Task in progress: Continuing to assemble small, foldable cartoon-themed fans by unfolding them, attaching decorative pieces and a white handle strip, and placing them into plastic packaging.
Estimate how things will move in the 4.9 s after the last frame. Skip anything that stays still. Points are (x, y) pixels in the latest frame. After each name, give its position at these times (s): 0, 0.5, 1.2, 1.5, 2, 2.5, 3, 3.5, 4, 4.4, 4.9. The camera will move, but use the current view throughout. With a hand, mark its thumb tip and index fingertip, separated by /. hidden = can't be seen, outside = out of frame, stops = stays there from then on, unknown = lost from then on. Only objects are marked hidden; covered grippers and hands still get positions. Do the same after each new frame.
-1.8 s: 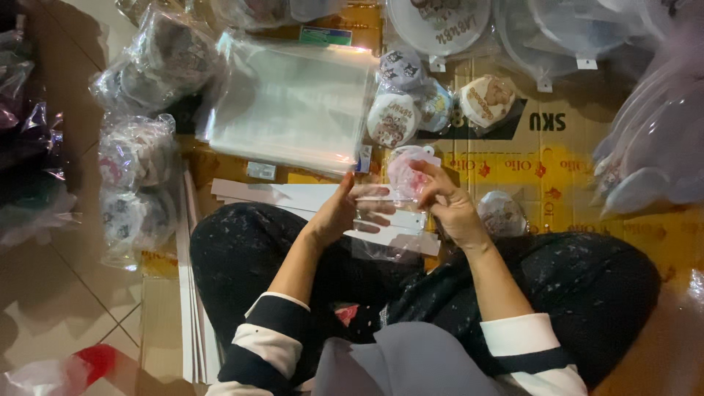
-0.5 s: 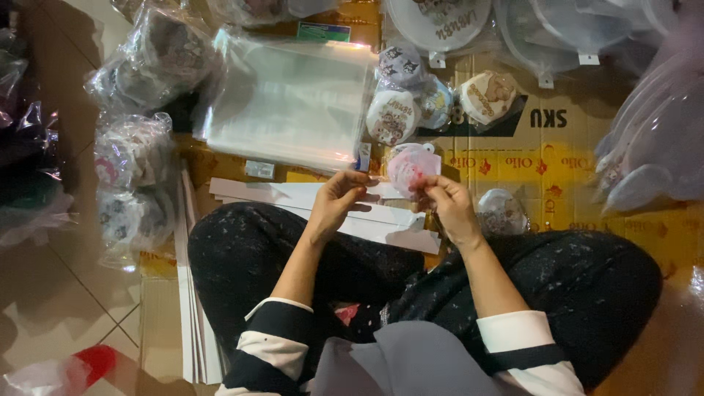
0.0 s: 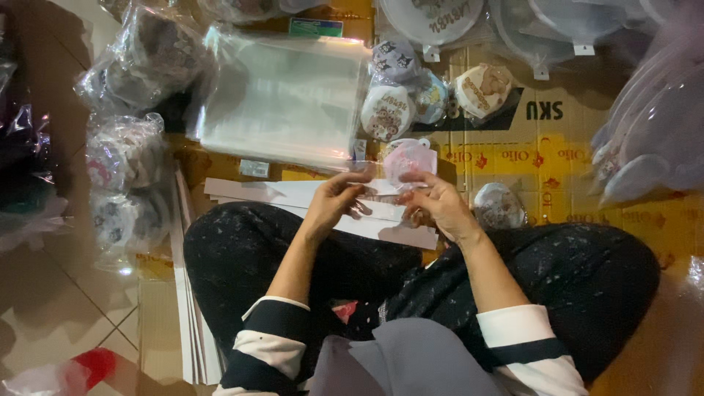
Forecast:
small clear plastic wrapper: (383, 189) (377, 188) (354, 189) (354, 186) (358, 183) (376, 201) (386, 202) (424, 184) (460, 158) stops
small pink fabric pouch: (409, 163) (409, 163) (409, 163) (409, 163) (409, 163) (409, 163) (409, 163) (409, 163) (421, 169) (422, 169) (389, 156)
left hand: (365, 192)/(370, 181) (356, 186)/(363, 174) (334, 168)/(362, 171) (356, 182)/(360, 176) (361, 188)/(363, 182) (376, 214)/(383, 206) (384, 203)/(378, 190) (390, 183)/(377, 173) (392, 162)/(384, 163) (403, 169)/(395, 170) (386, 150)/(383, 141)
right hand: (405, 201)/(405, 185) (404, 199)/(396, 187) (388, 210)/(367, 201) (387, 215)/(364, 202) (378, 221)/(358, 207) (388, 205)/(388, 199) (391, 204)/(402, 196) (421, 185)/(421, 182) (469, 161)/(475, 166) (471, 161)/(475, 166) (473, 160)/(486, 164)

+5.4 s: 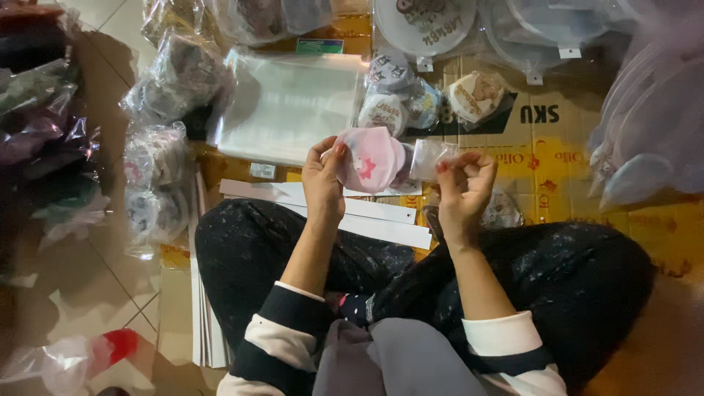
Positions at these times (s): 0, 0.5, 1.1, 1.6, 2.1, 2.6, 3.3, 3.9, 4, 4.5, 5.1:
small clear plastic wrapper: (432, 161) (427, 176) hidden hidden hidden hidden hidden hidden hidden hidden hidden
small pink fabric pouch: (368, 160) (385, 169) (378, 169) (378, 197) (393, 202) (395, 215) stops
pink foldable cartoon fan: hidden hidden hidden (385, 159) (385, 159) (375, 156) (375, 189) (377, 150) (376, 152) (374, 195) (360, 100)
left hand: (339, 150)/(335, 147) (369, 167)/(364, 157) (366, 171)/(363, 167) (367, 191)/(365, 192) (327, 173)/(318, 157) (350, 183)/(350, 171) (341, 171)/(341, 170) (335, 148)/(326, 128) (331, 148)/(316, 126) (280, 123)/(287, 121) (325, 168)/(341, 141)
right hand: (441, 167)/(467, 165) (413, 179)/(415, 175) (411, 174)/(407, 155) (397, 186)/(408, 178) (396, 192)/(407, 172) (376, 172)/(380, 147) (408, 198)/(395, 171) (415, 183)/(406, 152) (407, 185)/(399, 158) (436, 172)/(433, 152) (450, 150)/(445, 138)

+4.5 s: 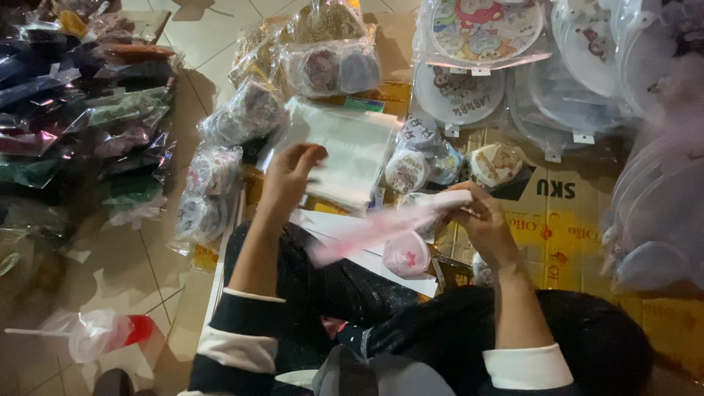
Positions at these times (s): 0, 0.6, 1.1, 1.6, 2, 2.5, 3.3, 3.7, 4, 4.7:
pink foldable cartoon fan: (385, 225) (386, 146) (377, 125) (378, 133) (381, 139) (383, 142) (553, 131) (540, 140) (538, 138) (537, 119)
large clear plastic bag: hidden hidden hidden hidden hidden hidden (330, 147) (330, 147) (330, 150) (303, 140)
left hand: (319, 154)/(325, 154) (348, 197)/(366, 178) (408, 205)/(407, 206) (412, 206)/(409, 212) (416, 214)/(416, 213) (408, 215)/(405, 206) (372, 206)/(365, 184) (361, 193)/(357, 195) (355, 183)/(356, 183) (312, 157)/(311, 152)
right hand: (445, 217)/(444, 199) (461, 200)/(459, 190) (440, 202)/(438, 192) (439, 202)/(437, 196) (440, 200)/(438, 196) (448, 198)/(453, 180) (570, 192)/(596, 170) (562, 191)/(570, 173) (558, 186)/(570, 166) (553, 178)/(573, 162)

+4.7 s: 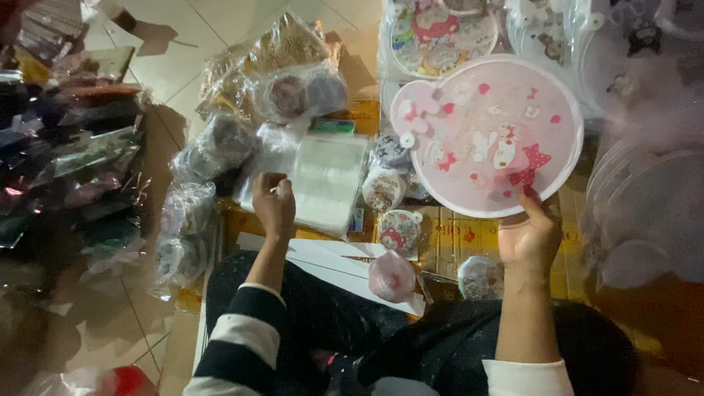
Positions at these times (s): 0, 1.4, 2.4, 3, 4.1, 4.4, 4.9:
pink foldable cartoon fan: (497, 135) (430, 232) (425, 216) (404, 172) (408, 173) (406, 183) (392, 192)
large clear plastic bag: (275, 171) (324, 227) (275, 192) (295, 141) (372, 180) (389, 190) (385, 192)
left hand: (285, 188)/(284, 183) (370, 255)/(383, 218) (413, 204)/(409, 201) (460, 241)/(448, 161) (495, 296)/(490, 199) (499, 308)/(491, 209) (291, 203)/(293, 179)
right hand: (522, 190)/(538, 173) (502, 252)/(479, 246) (465, 239)/(462, 232) (462, 235)/(455, 206) (465, 231)/(471, 206) (455, 232)/(454, 201) (475, 213)/(453, 189)

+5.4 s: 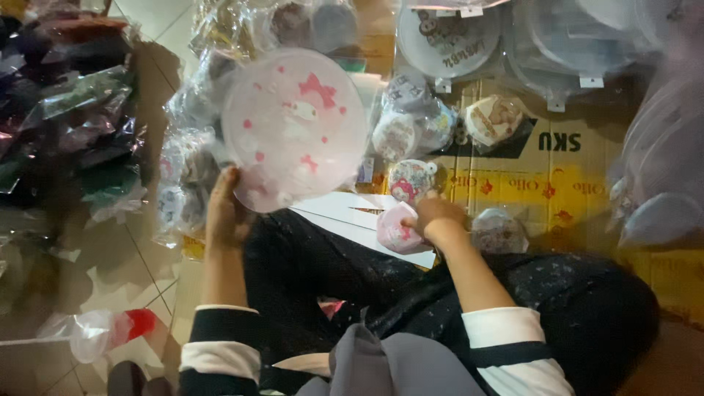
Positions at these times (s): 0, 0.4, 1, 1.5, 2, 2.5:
small pink fabric pouch: (399, 228) (418, 177) (504, 118) (430, 150) (396, 167) (340, 194)
pink foldable cartoon fan: (295, 129) (308, 142) (318, 143) (346, 164) (334, 182) (330, 199)
large clear plastic bag: (295, 132) (299, 143) (310, 142) (343, 162) (358, 183) (334, 202)
left hand: (235, 168)/(241, 175) (245, 184)/(250, 190) (252, 181)/(260, 187) (269, 185)/(276, 184) (245, 185)/(261, 186) (236, 191)/(259, 189)
right hand: (403, 225)/(418, 220) (435, 193)/(437, 177) (527, 147)/(539, 124) (477, 182)/(461, 158) (415, 204)/(413, 171) (365, 258)/(353, 212)

